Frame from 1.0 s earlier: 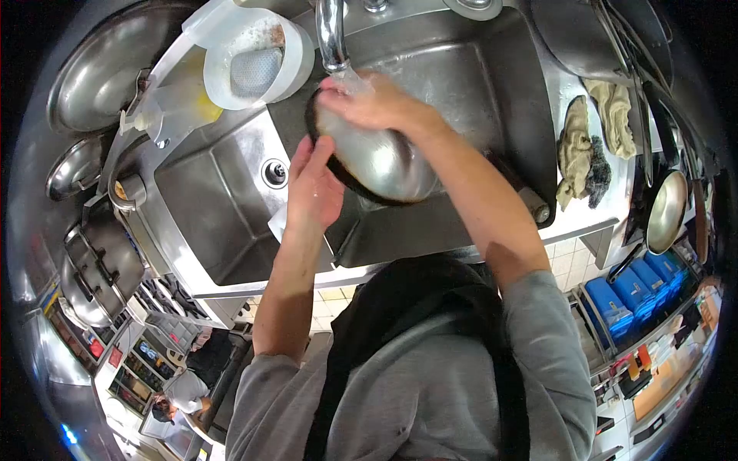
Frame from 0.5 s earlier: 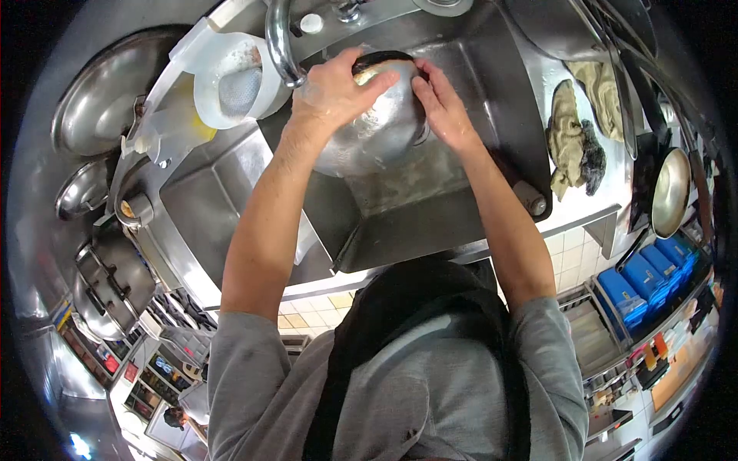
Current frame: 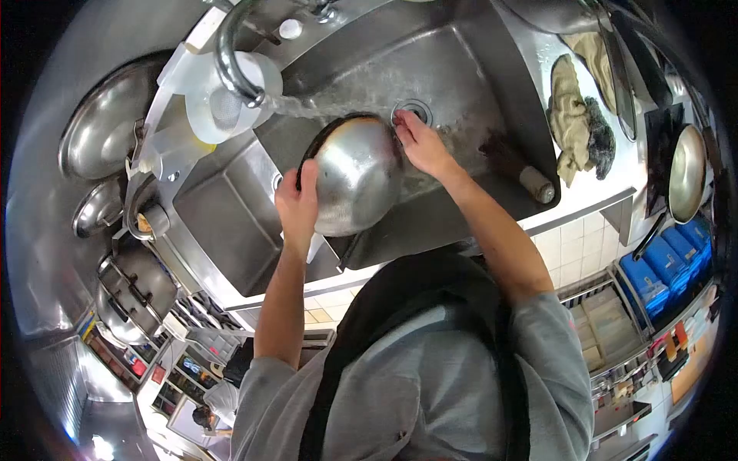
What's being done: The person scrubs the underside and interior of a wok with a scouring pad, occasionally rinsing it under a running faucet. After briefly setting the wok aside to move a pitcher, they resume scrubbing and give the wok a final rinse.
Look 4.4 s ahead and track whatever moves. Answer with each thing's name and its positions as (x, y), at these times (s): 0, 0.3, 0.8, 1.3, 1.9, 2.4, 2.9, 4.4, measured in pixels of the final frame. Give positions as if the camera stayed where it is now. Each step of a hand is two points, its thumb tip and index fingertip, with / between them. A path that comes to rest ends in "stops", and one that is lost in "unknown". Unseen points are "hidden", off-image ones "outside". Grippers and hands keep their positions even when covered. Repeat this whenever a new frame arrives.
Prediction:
steel wok with blackened rim: (352, 175) (370, 191) (382, 196) (380, 197) (376, 198) (362, 207) (367, 203) (366, 201)
steel wool scouring pad: (600, 139) (600, 139) (600, 139) (599, 134) (466, 148) (363, 170) (387, 172) (385, 175)
left hand: (309, 165)/(309, 181) (329, 193)/(328, 211) (352, 198)/(339, 185) (370, 202)/(348, 186) (373, 205)/(346, 186) (367, 201)/(338, 182) stops
right hand: (398, 125)/(397, 112) (428, 147)/(426, 136) (456, 139)/(449, 126) (591, 132)/(608, 108) (462, 149)/(454, 126) (355, 167)/(360, 163) (375, 156)/(376, 155) (369, 157)/(371, 157)

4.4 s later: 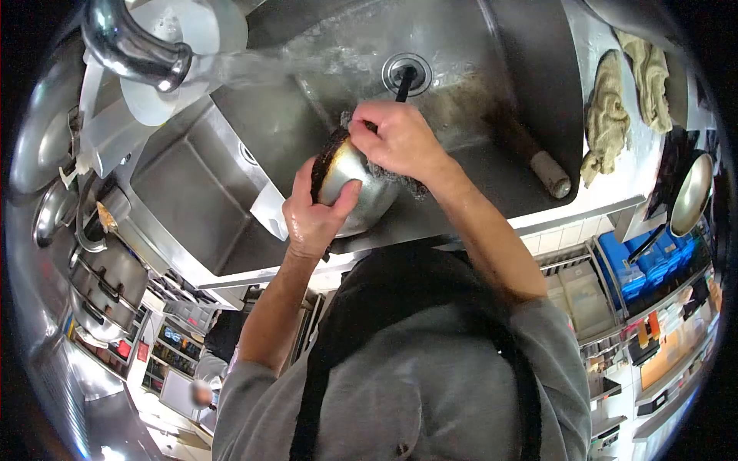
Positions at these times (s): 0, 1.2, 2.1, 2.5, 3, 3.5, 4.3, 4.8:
steel wok with blackened rim: (356, 184) (358, 188) (381, 97) (377, 108) (337, 106) (346, 159) (332, 153) (338, 145)
steel wool scouring pad: (383, 152) (352, 125) (374, 24) (334, 61) (430, 77) (254, 143) (440, 123) (436, 127)
left hand: (355, 186)/(320, 158) (338, 216)/(321, 201) (321, 4)/(327, 2) (271, 18)/(307, 12) (238, 87)/(267, 71) (256, 163)/(281, 145) (259, 159)/(275, 160) (256, 140)/(274, 135)
right hand: (363, 130)/(365, 128) (294, 81)/(309, 72) (373, 3)/outside (330, 73)/(323, 42) (432, 86)/(437, 76) (257, 145)/(254, 124) (440, 113)/(449, 104) (427, 117)/(436, 104)

